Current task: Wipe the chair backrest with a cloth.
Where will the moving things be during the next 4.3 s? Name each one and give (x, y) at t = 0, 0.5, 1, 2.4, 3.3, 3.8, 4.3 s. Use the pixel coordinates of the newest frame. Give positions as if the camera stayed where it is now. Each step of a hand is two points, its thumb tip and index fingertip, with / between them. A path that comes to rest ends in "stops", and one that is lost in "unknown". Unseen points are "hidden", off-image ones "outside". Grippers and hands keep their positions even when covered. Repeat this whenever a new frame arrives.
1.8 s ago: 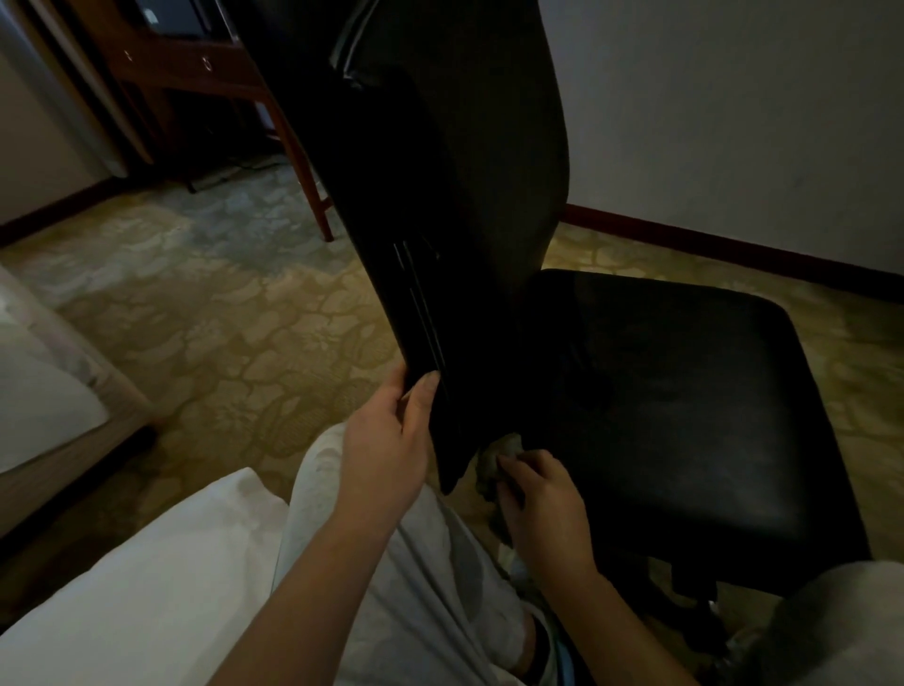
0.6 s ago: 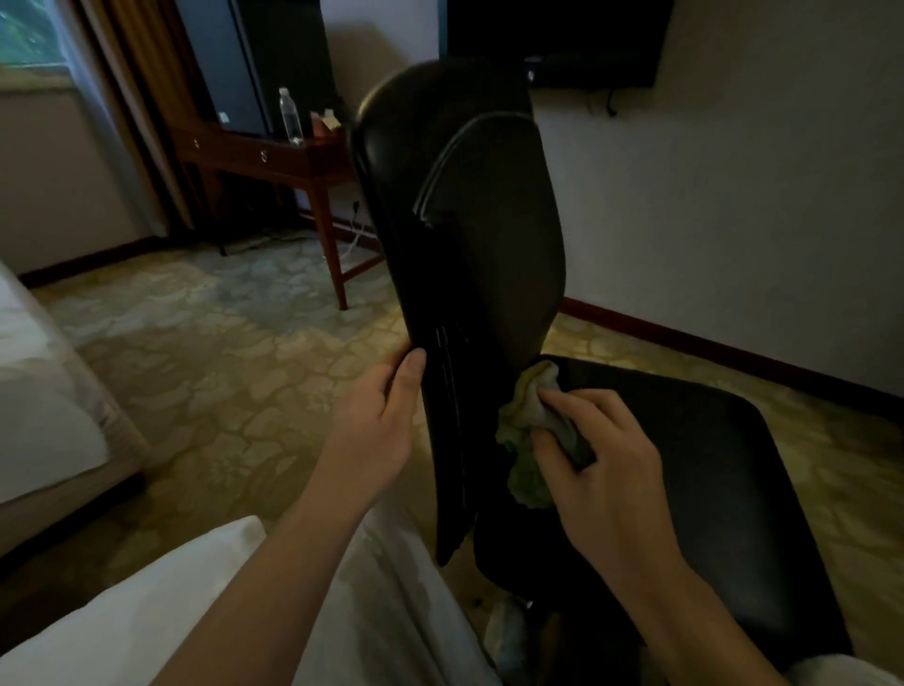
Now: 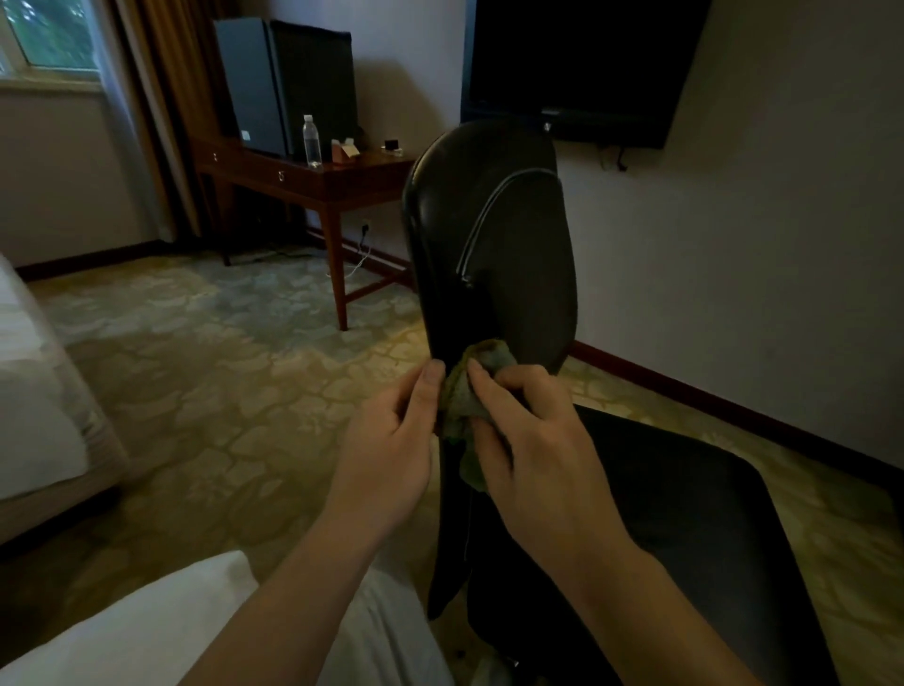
green cleaning cloth: (469, 396) (479, 409) (492, 417) (481, 425) (483, 447) (492, 466) (491, 489)
black leather office chair: (520, 354) (513, 366) (512, 370) (509, 373) (510, 392) (512, 399) (512, 402)
left hand: (434, 361)/(471, 370) (436, 364)/(458, 352) (436, 380)/(451, 364) (438, 390)/(452, 369) (440, 429)/(452, 401) stops
right hand: (479, 415)/(478, 361) (494, 434)/(488, 391) (493, 447)/(484, 408) (496, 434)/(491, 399) (501, 455)/(497, 422) (513, 483)/(504, 451) (505, 510)/(497, 476)

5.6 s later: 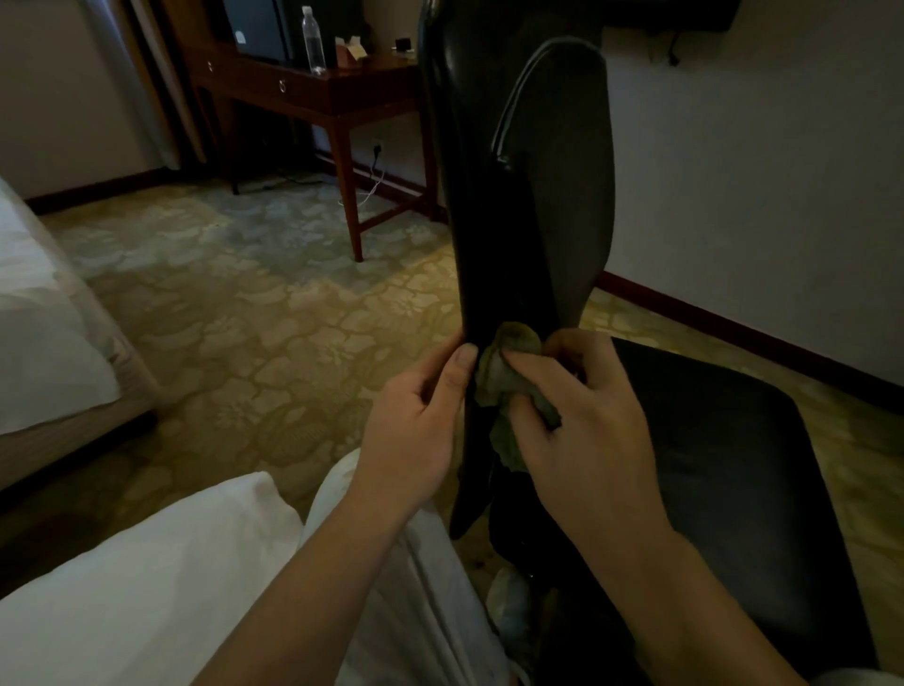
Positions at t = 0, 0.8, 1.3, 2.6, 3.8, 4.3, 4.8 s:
green cleaning cloth: (507, 382) (504, 429) (502, 431) (508, 428) (502, 408) (502, 414) (505, 420)
black leather office chair: (548, 314) (547, 333) (546, 335) (551, 338) (563, 334) stops
left hand: (464, 347)/(478, 322) (465, 346)/(471, 326) (466, 348)/(472, 324) (480, 376)/(497, 397) stops
right hand: (524, 389)/(518, 353) (516, 446)/(512, 413) (511, 447)/(508, 412) (517, 446)/(519, 411) (512, 421)/(511, 390) (523, 428)/(516, 400) (526, 436)/(520, 408)

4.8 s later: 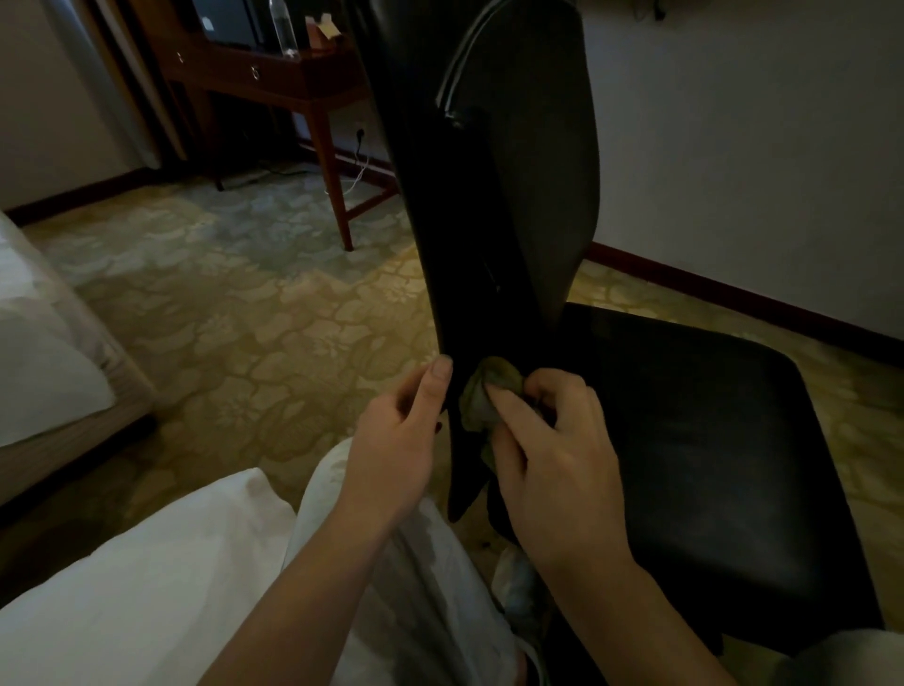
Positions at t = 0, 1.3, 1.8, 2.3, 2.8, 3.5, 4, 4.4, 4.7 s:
green cleaning cloth: (484, 400) (477, 435) (476, 430) (477, 428) (476, 432) (488, 442) (491, 451) (478, 448) (482, 425)
left hand: (445, 354)/(473, 374) (445, 356)/(471, 373) (446, 357)/(470, 367) (442, 362)/(467, 370) (443, 376)/(452, 367) stops
right hand: (506, 416)/(500, 388) (489, 455)/(486, 429) (486, 446)/(486, 422) (487, 446)/(485, 420) (486, 446)/(485, 425) (503, 455)/(498, 429) (508, 462)/(501, 435) (492, 459)/(486, 438) (499, 437)/(494, 404)

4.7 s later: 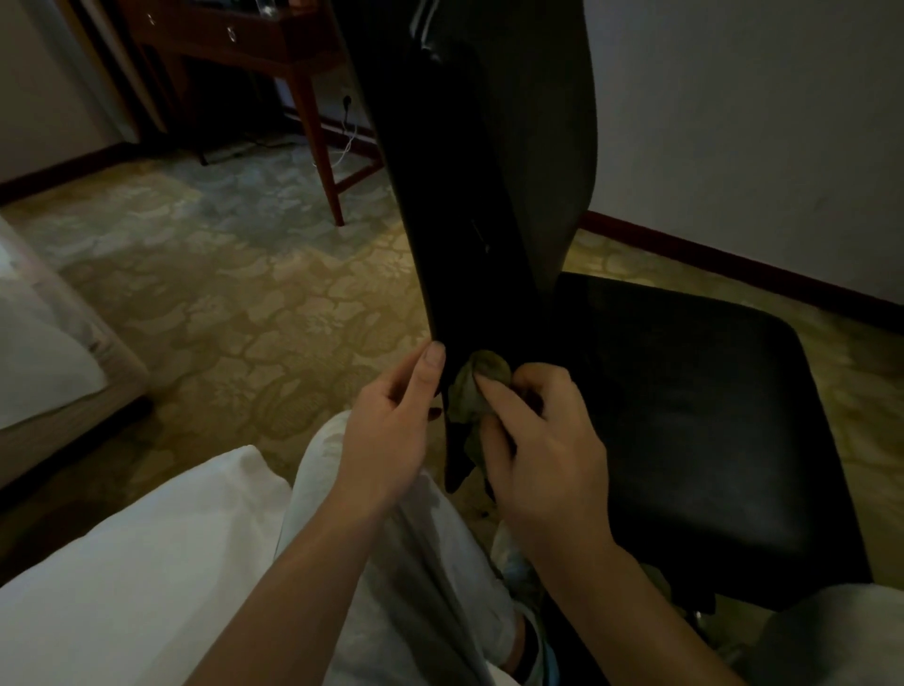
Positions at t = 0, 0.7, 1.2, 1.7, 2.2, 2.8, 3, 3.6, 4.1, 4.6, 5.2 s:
green cleaning cloth: (475, 395) (470, 405) (466, 388) (469, 387) (468, 392) (475, 406) (491, 454) (493, 457) (488, 463) (477, 443) (493, 465)
left hand: (436, 343)/(446, 338) (437, 345)/(445, 336) (435, 343)/(445, 340) (436, 345)/(443, 336) (438, 347)/(447, 340) (441, 349)/(449, 340) (439, 357)/(454, 340) (446, 368)/(459, 352) stops
right hand: (492, 406)/(487, 373) (481, 419)/(480, 391) (478, 399)/(477, 366) (482, 396)/(476, 365) (485, 402)/(481, 368) (488, 421)/(486, 396) (499, 465)/(493, 454) (504, 475)/(499, 456) (497, 483)/(493, 471) (482, 451)/(481, 436) (504, 476)/(497, 455)

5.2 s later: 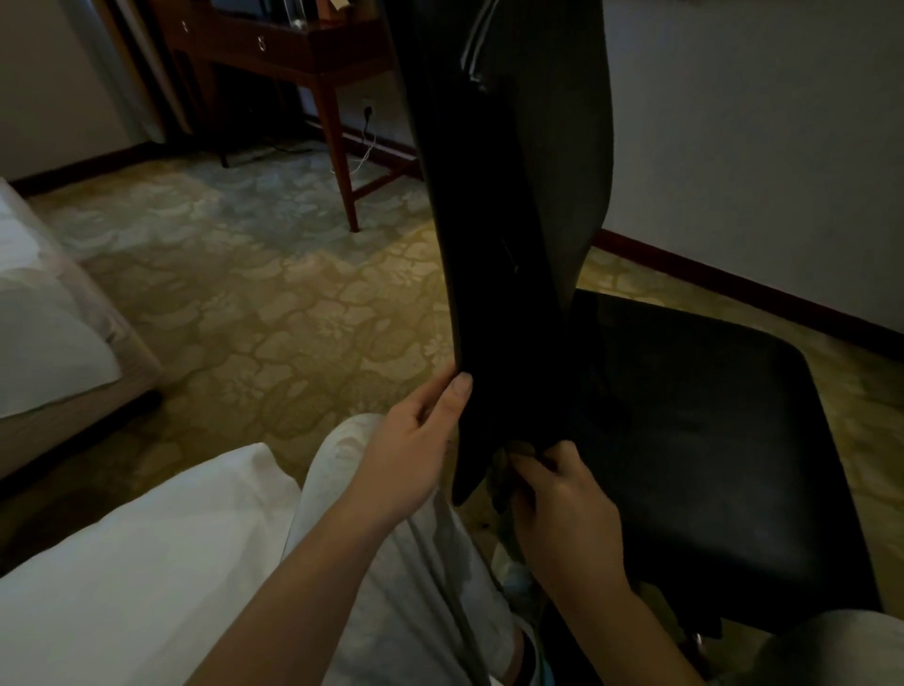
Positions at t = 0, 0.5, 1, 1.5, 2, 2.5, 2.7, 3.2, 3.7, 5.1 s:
green cleaning cloth: (503, 474) (496, 480) (487, 473) (488, 454) (487, 450) (490, 446) (500, 493) (494, 487) (493, 488) (499, 458)
left hand: (467, 377)/(478, 361) (467, 377)/(473, 359) (466, 376)/(476, 362) (465, 376)/(474, 360) (468, 375)/(476, 365) (468, 373)/(472, 368) (468, 377)/(480, 369) (468, 375)/(472, 366) (469, 374)/(479, 372) (475, 377)/(498, 375)
right hand: (513, 485)/(508, 464) (503, 489)/(501, 476) (494, 481)/(494, 467) (497, 471)/(493, 448) (494, 468)/(492, 445) (498, 470)/(495, 440) (512, 512)/(505, 486) (508, 501)/(498, 474) (508, 501)/(499, 480) (511, 476)/(504, 442)

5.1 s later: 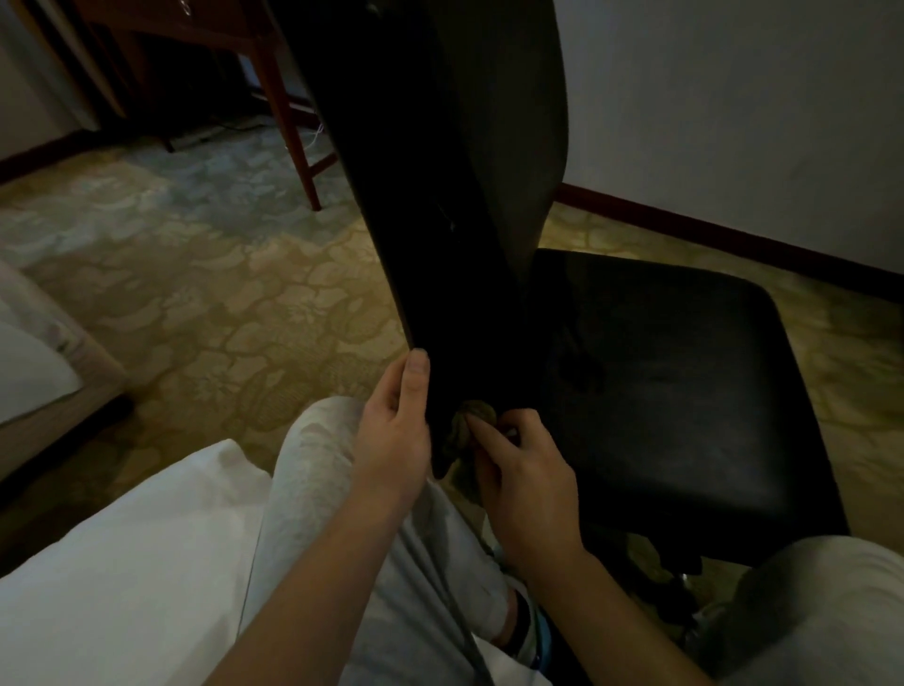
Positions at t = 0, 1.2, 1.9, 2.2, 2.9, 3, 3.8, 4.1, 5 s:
green cleaning cloth: (468, 430) (518, 429) (501, 227) outside (395, 2) outside outside (387, 1) outside
black leather office chair: (506, 269) (515, 275) (428, 194) (393, 104) (451, 168) (465, 168) (480, 82) (466, 113) (449, 96)
left hand: (424, 351)/(453, 346) (421, 355)/(445, 348) (303, 108)/(328, 70) outside outside outside outside outside outside
right hand: (480, 447)/(472, 414) (533, 443)/(525, 410) (531, 214)/(508, 135) outside (399, 14)/outside outside outside outside outside

